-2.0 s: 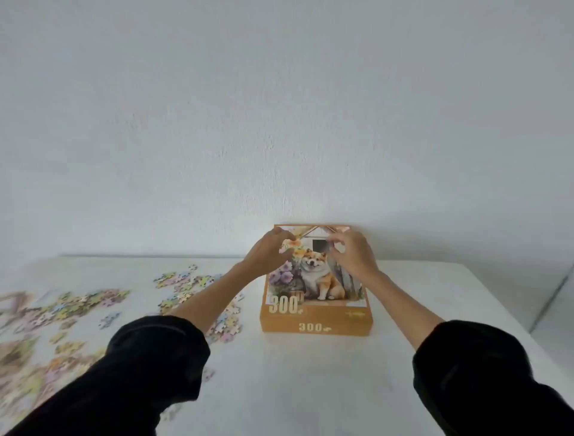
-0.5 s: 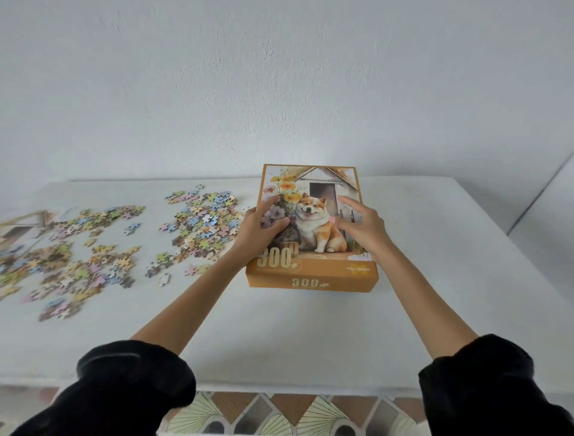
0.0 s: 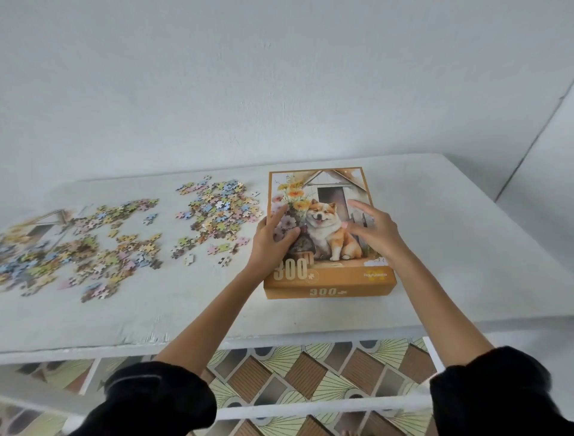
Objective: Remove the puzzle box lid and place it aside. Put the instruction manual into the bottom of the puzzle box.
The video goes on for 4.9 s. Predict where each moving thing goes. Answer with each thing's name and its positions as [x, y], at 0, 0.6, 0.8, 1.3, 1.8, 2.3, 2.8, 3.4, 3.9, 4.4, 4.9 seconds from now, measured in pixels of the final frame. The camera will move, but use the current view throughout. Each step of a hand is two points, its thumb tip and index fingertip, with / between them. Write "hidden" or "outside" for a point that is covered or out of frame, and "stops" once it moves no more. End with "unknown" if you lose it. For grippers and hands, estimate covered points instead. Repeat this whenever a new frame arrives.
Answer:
orange puzzle box lid with dog picture: [326, 225] [349, 192] [378, 182] [433, 168] [421, 164] stops
white puzzle box bottom: hidden [322, 249] [322, 249] [322, 249] [322, 249] [322, 249] [322, 249] [328, 234] [336, 158] [342, 163] [343, 171]
left hand: [297, 225]/[285, 202] [314, 184]/[304, 164] [343, 174]/[332, 155] [401, 163]/[391, 151] [396, 159]/[386, 151] [388, 151]/[379, 140] [313, 198]/[308, 188] [296, 223]/[296, 216] [310, 148]/[310, 147] [316, 148]/[313, 153] [314, 165]/[310, 158]
right hand: [342, 221]/[347, 199] [368, 181]/[373, 160] [396, 173]/[401, 155] [450, 159]/[449, 149] [435, 157]/[435, 149] [431, 142]/[428, 129] [366, 183]/[361, 169] [353, 229]/[354, 210] [353, 157]/[355, 144] [354, 166]/[357, 153] [360, 166]/[361, 157]

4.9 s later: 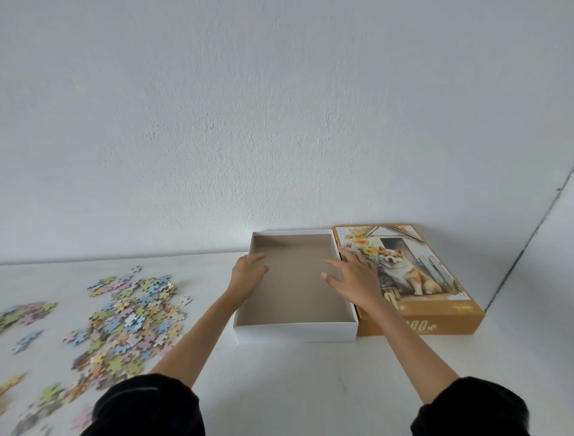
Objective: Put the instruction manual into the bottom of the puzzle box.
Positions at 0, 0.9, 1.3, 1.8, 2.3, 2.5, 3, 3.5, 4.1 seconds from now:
reference sheet with dog picture: outside outside outside outside outside outside outside outside [94, 241]
left hand: [265, 264]/[263, 253] [66, 285]/[77, 273] outside outside outside outside outside outside [79, 243]/[70, 203]
right hand: [322, 272]/[325, 255] [141, 271]/[145, 252] outside outside outside outside outside outside [149, 232]/[134, 203]

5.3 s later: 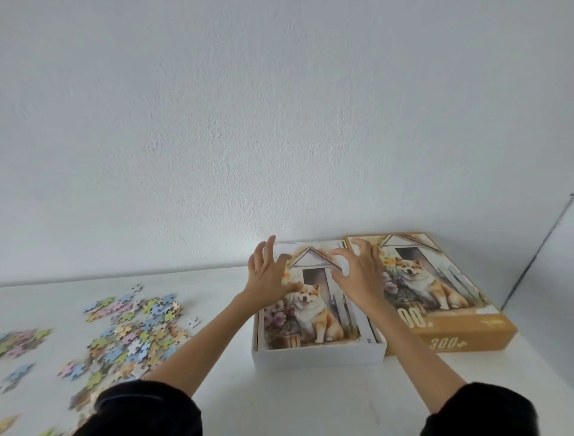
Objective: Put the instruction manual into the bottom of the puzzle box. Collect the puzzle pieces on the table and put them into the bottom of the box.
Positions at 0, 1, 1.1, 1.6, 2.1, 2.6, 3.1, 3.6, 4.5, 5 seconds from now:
pile of colorful puzzle pieces: [126, 346] [126, 346] [126, 346] [126, 346] [126, 346] [126, 346] [126, 346] [109, 379] [46, 407] outside
left hand: [302, 284]/[290, 254] [302, 279]/[297, 262] [301, 279]/[297, 262] [287, 260]/[293, 253] [161, 289]/[173, 285] [53, 370]/[72, 348] [55, 375]/[76, 350] [58, 375]/[78, 349] [53, 371]/[70, 348] outside
right hand: [333, 267]/[334, 250] [319, 276]/[315, 260] [318, 276]/[315, 260] [318, 271]/[316, 257] [206, 288]/[207, 272] [91, 373]/[91, 351] [124, 382]/[152, 350] [144, 338]/[157, 321] [93, 341]/[104, 321] [80, 349]/[89, 330]

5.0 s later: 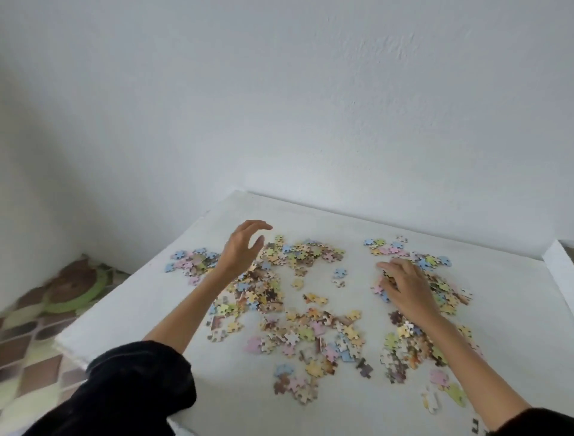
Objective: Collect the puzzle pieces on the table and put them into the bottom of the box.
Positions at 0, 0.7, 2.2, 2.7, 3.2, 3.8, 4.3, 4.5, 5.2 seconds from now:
pile of colorful puzzle pieces: [314, 306] [318, 310] [340, 318] [343, 327] [351, 327] [359, 321] [359, 323] [356, 323] [348, 320]
left hand: [262, 237]/[270, 229] [237, 252]/[234, 239] [315, 219]/[324, 223] [342, 254]/[352, 261] [359, 250]/[365, 254] [384, 251]/[390, 252] [404, 276]/[407, 268] [405, 285]/[407, 274] [403, 296]/[405, 275]
right hand: [382, 277]/[379, 263] [382, 278]/[380, 267] [374, 237]/[377, 225] [362, 272]/[355, 255] [421, 259]/[415, 249] [416, 278]/[408, 270] [470, 331]/[468, 310] [452, 356]/[477, 331] [407, 385]/[447, 334]

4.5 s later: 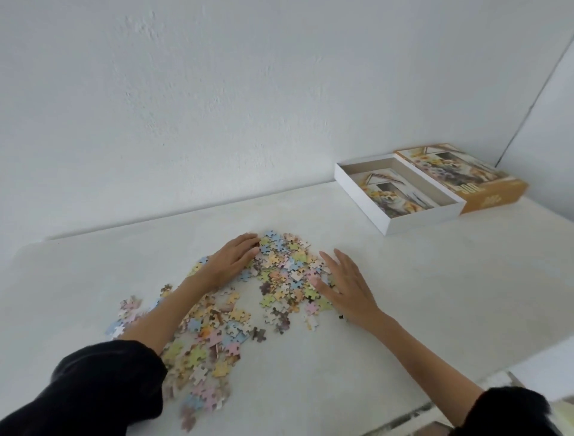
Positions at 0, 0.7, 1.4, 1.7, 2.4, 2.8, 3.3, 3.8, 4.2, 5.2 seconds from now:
pile of colorful puzzle pieces: [244, 301] [236, 306] [230, 305] [219, 313] [219, 310] [231, 307] [229, 304] [229, 296] [232, 296] [231, 291]
left hand: [260, 247]/[261, 236] [262, 256]/[259, 238] [253, 249]/[255, 239] [224, 248]/[233, 239] [50, 392]/[27, 378] [153, 322]/[138, 296] [244, 401]/[238, 319] [203, 300]/[195, 272] [166, 301]/[147, 290] [153, 318]/[137, 290]
right hand: [311, 278]/[318, 250] [292, 322]/[302, 265] [275, 248]/[272, 231] [252, 252]/[250, 234] [249, 266]/[241, 250] [252, 258]/[242, 248] [258, 357]/[249, 294] [277, 286]/[274, 247] [274, 273]/[288, 239] [238, 345]/[247, 271]

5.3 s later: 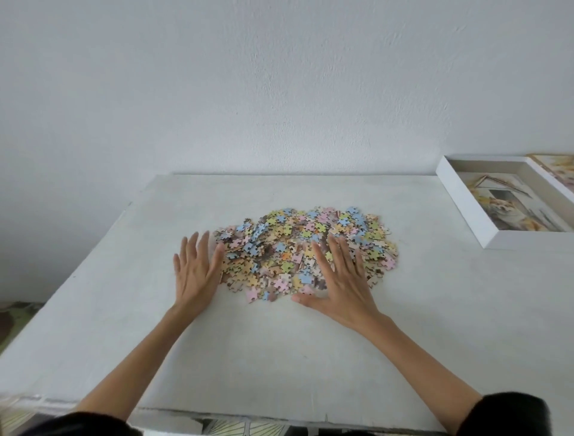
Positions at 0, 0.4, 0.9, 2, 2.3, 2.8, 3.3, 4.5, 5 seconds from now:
handful of puzzle pieces: hidden hidden hidden [277, 237] [278, 229] [315, 196] [477, 171] [508, 199] [506, 211]
handful of puzzle pieces: hidden hidden hidden [328, 237] [335, 222] [390, 188] [534, 143] [498, 183] [498, 183]
left hand: [222, 247]/[208, 230] [254, 235]/[238, 218] [278, 237]/[264, 217] [295, 238]/[289, 234] [298, 234]/[300, 224] [336, 204]/[338, 193] [498, 174]/[500, 168] [533, 196]/[524, 199] [526, 196]/[520, 199]
right hand: [295, 298]/[318, 237] [318, 268]/[332, 225] [335, 250]/[348, 219] [317, 237]/[319, 239] [318, 228]/[312, 220] [372, 190]/[368, 185] [514, 147]/[512, 145] [502, 159]/[491, 160] [502, 178]/[487, 166]

